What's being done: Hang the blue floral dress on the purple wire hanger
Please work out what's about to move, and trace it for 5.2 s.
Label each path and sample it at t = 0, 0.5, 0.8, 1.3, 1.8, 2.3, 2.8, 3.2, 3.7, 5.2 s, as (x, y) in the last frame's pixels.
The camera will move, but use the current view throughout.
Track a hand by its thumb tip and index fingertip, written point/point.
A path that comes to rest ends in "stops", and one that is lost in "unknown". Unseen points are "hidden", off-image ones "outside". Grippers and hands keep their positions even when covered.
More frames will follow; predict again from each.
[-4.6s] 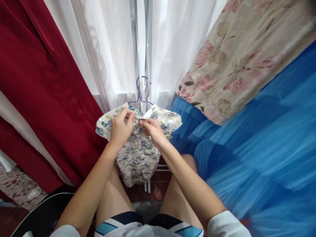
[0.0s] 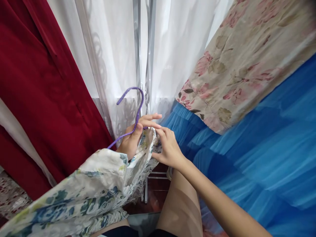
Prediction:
blue floral dress: (94, 192) (137, 157) (139, 155) (140, 159) (144, 157) (149, 156) (151, 151) (147, 150) (147, 151) (160, 153)
purple wire hanger: (134, 130) (163, 115) (151, 106) (148, 115) stops
right hand: (150, 150)/(153, 125) (181, 147)/(187, 127) (174, 131)/(179, 107) (181, 146)/(190, 134) (150, 173)/(147, 180) (150, 180)/(154, 190) (153, 171)/(153, 179) (152, 126)/(155, 134) (158, 114)/(161, 122) (170, 146)/(171, 152)

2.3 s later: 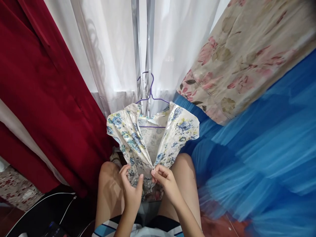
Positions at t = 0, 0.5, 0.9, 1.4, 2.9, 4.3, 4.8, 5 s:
blue floral dress: (151, 148) (152, 143) (148, 143) (148, 143) (162, 146) (158, 174) (143, 153) (140, 152)
left hand: (140, 174)/(130, 167) (152, 171)/(153, 177) (153, 172)/(153, 175) (154, 178)/(154, 181) (136, 137)/(136, 141) unknown
right hand: (152, 171)/(156, 180) (155, 162)/(155, 170) (154, 118)/(157, 126) (160, 105)/(163, 113) (171, 138)/(172, 144) (175, 177)/(169, 176) (165, 125)/(159, 118) (162, 126)/(156, 124)

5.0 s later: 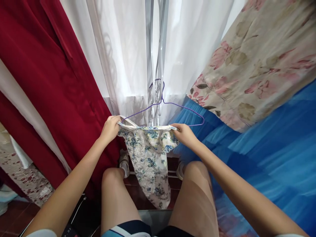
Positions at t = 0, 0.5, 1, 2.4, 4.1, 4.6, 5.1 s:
blue floral dress: (151, 157) (148, 148) (150, 155) (163, 153) (147, 156) (143, 157) (146, 155)
purple wire hanger: (162, 113) (162, 113) (162, 113) (161, 107) hidden hidden (154, 112)
left hand: (118, 123)/(123, 125) (113, 125)/(119, 126) (140, 116)/(141, 113) (140, 107)/(141, 107) unknown
right hand: (173, 130)/(166, 129) (173, 133)/(170, 134) (181, 139)/(173, 131) (201, 124)/(198, 129) (159, 189)/(153, 193) (157, 183)/(155, 182) (159, 167)/(159, 172)

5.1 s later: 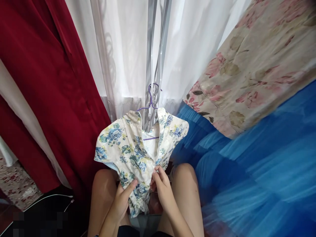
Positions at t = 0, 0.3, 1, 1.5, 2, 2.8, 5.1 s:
blue floral dress: (140, 157) (139, 157) (142, 156) (144, 152) (143, 152) (145, 157) (168, 175)
left hand: (136, 178)/(131, 166) (135, 179)/(131, 165) (124, 173)/(119, 167) (146, 184)/(146, 178) (144, 182)/(144, 189) (143, 137)/(143, 125) (148, 176)/(143, 179)
right hand: (152, 169)/(152, 175) (153, 168)/(153, 179) (153, 175)/(156, 186) (145, 182)/(149, 192) (149, 159)/(149, 166) (151, 130)/(153, 135) (190, 155)/(181, 139)

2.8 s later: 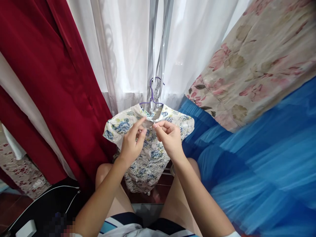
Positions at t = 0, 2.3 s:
blue floral dress: (148, 150) (170, 167)
left hand: (145, 131)/(145, 120) (150, 168)/(146, 170)
right hand: (154, 124)/(155, 129) (191, 148)/(183, 133)

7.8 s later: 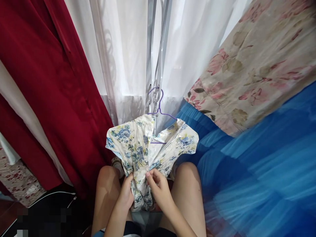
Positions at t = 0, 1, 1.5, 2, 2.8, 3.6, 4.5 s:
blue floral dress: (148, 157) (149, 153) (147, 152) (152, 157) (142, 150) (169, 149) (158, 189)
left hand: (136, 171)/(138, 166) (152, 186)/(154, 186) (153, 184)/(153, 190) (151, 134)/(155, 126) (103, 114)/(107, 119) (144, 154)/(140, 157) (155, 173)/(160, 175)
right hand: (147, 173)/(148, 181) (152, 184)/(153, 194) (159, 123)/(156, 128) (161, 130)/(165, 138) (151, 150)/(156, 157) (161, 153)/(164, 160) (161, 170)/(158, 167)

